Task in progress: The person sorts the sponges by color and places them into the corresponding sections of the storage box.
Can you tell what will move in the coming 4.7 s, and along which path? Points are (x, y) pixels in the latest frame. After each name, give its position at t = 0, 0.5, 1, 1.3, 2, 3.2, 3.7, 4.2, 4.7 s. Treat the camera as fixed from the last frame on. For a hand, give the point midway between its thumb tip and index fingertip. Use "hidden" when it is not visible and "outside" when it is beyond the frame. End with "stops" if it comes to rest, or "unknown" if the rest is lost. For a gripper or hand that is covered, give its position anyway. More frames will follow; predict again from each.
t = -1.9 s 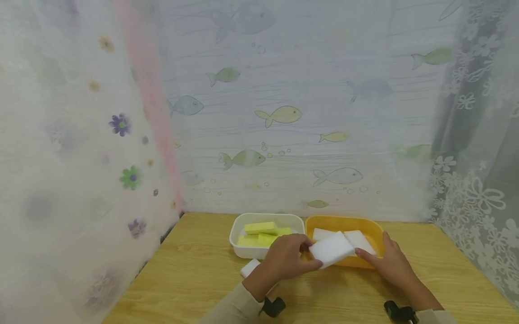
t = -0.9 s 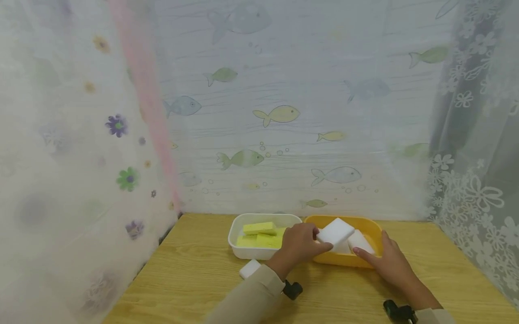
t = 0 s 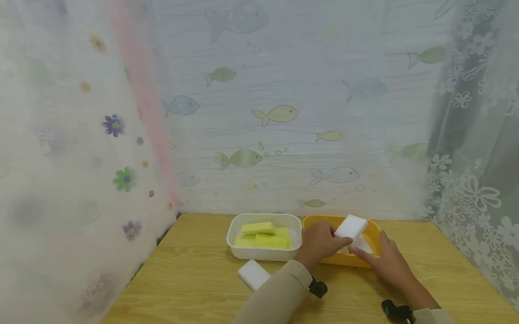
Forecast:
white rectangular sponge: (350, 229) (356, 229) (357, 239) stops
white rectangular sponge: (255, 274) (255, 274) (255, 274) (255, 274) (255, 274) (255, 274) (255, 274) (270, 298) (276, 299)
left hand: (341, 242) (346, 239) (348, 241) (347, 239) (329, 228) (271, 250) (260, 269) (263, 275) (265, 280)

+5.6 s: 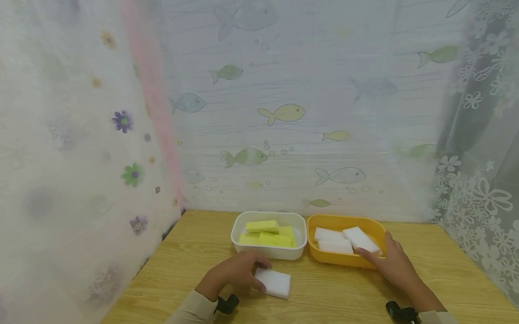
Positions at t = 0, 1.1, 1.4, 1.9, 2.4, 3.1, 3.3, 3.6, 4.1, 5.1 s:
white rectangular sponge: (273, 283) (276, 280) (278, 278) (279, 277) (281, 273) (280, 267) (281, 264) (287, 259) (295, 249) (317, 237)
left hand: (266, 279) (270, 279) (272, 277) (273, 277) (274, 274) (274, 267) (275, 264) (279, 259) (288, 248) (307, 237)

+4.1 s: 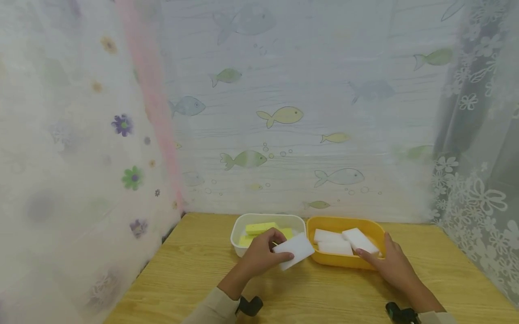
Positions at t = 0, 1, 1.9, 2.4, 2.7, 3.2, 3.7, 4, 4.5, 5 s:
white rectangular sponge: (294, 250) (316, 238) (328, 233) (329, 236) stops
left hand: (288, 249) (306, 238) (319, 234) (320, 239) (318, 238) (320, 241) (316, 244) (314, 244) (316, 245) (321, 237)

